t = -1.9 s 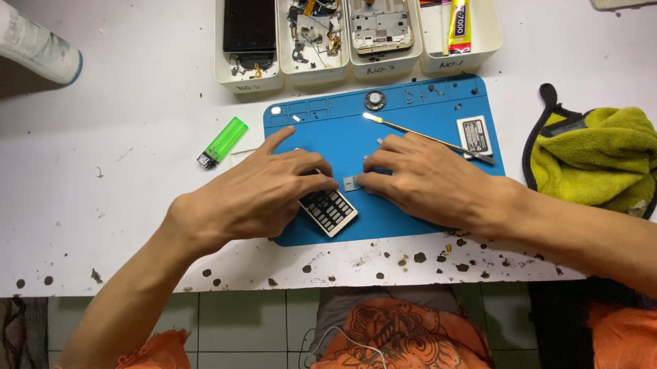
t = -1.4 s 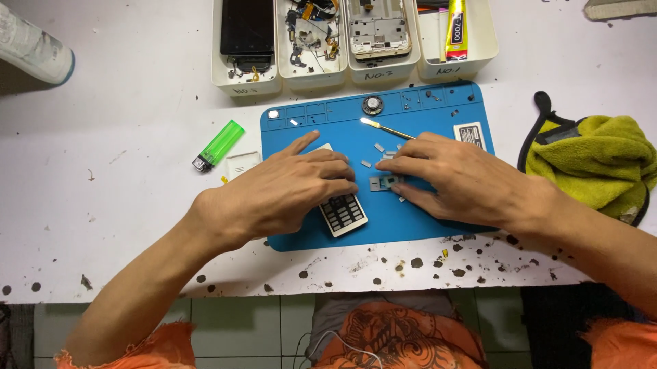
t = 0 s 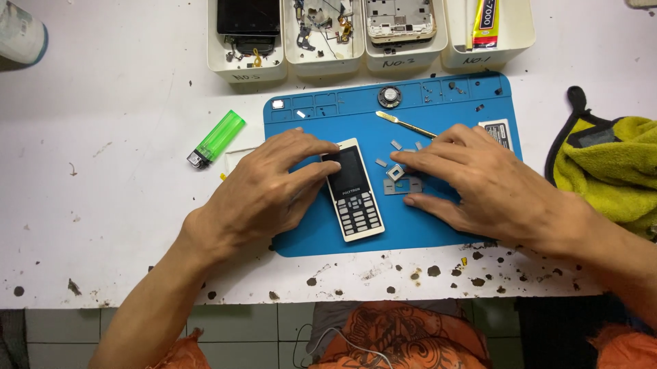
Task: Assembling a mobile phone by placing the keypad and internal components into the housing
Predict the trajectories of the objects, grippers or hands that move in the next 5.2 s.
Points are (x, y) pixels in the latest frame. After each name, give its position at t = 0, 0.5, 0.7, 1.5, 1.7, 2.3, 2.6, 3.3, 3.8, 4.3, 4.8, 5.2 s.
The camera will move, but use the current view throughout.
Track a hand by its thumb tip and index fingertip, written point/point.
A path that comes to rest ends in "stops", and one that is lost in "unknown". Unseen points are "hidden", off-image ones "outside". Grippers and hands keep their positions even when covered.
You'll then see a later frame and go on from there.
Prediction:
white keypad mobile phone: (353, 190) (353, 190) (354, 189) (351, 191) (351, 191) (348, 191) (349, 190) (353, 190) (351, 172) (351, 163) stops
silver function key strip: (402, 186) (406, 190) (405, 188) (365, 205) (360, 204) (353, 205) (354, 204) (356, 204) (351, 193) (354, 185) stops
left hand: (326, 175)/(334, 165) (322, 173)/(333, 163) (323, 173)/(334, 164) (321, 181)/(330, 173) (323, 192)/(330, 176) (337, 215)/(337, 209) (337, 216)/(338, 212) (338, 193)/(328, 155) (341, 188)/(322, 125) (341, 185)/(339, 145) (340, 183)/(345, 155) (342, 185)/(346, 156)
right hand: (409, 207)/(391, 155) (420, 191)/(399, 159) (421, 193)/(401, 159) (376, 202)/(370, 186) (372, 200)/(366, 184) (362, 200)/(362, 186) (368, 200)/(369, 173) (368, 206)/(368, 168) (365, 198)/(364, 158) (366, 184)/(353, 149) (368, 181)/(346, 149) (366, 182)/(351, 153)

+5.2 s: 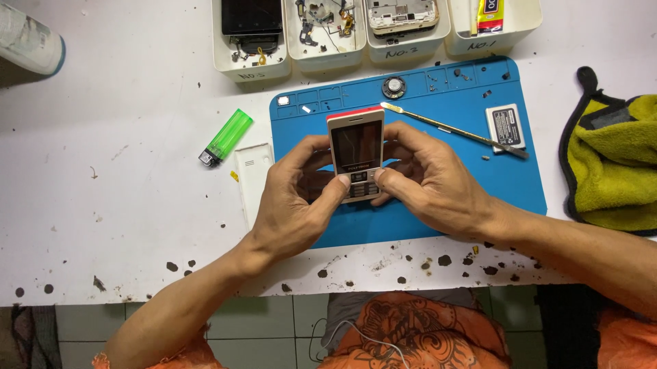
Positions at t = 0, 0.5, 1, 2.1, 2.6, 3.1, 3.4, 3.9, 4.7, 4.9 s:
white keypad mobile phone: (357, 156) (344, 146) (345, 149) (353, 152) (355, 151) (354, 154) (355, 152) (352, 149) stops
left hand: (348, 176)/(351, 147) (342, 167)/(338, 138) (344, 172)/(341, 138) (348, 185)/(345, 134) (347, 178)/(353, 128) (342, 177)/(355, 135) (340, 176)/(351, 127) (339, 169)/(343, 130) (338, 169)/(335, 121) (340, 170)/(335, 127)
right hand: (372, 172)/(355, 144) (369, 177)/(351, 126) (369, 178)/(355, 145) (374, 172)/(367, 153) (374, 173)/(374, 157) (372, 177)/(372, 158) (374, 174)/(372, 156) (372, 169)/(373, 153) (371, 166)/(360, 141) (365, 171)/(356, 147)

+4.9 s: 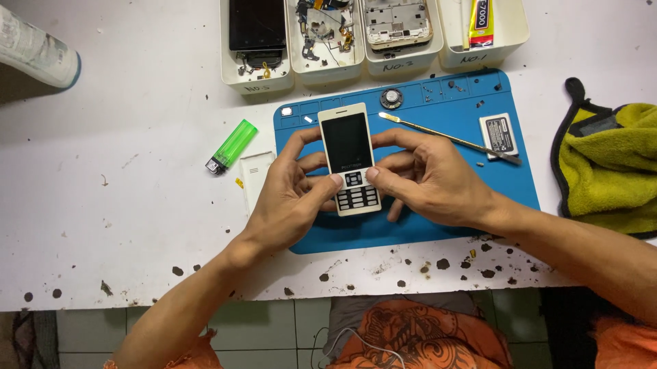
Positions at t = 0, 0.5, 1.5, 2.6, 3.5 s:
square silver navigation key ring: hidden hidden (402, 171) hidden (370, 172)
left hand: (342, 176)/(337, 136) (339, 182)/(330, 123) (337, 179)/(324, 127) (345, 194)/(341, 179) (339, 184)/(339, 185)
right hand: (366, 177)/(357, 154) (368, 182)/(361, 154) (425, 178)/(395, 160) (396, 179)/(380, 174) (383, 184)/(366, 164)

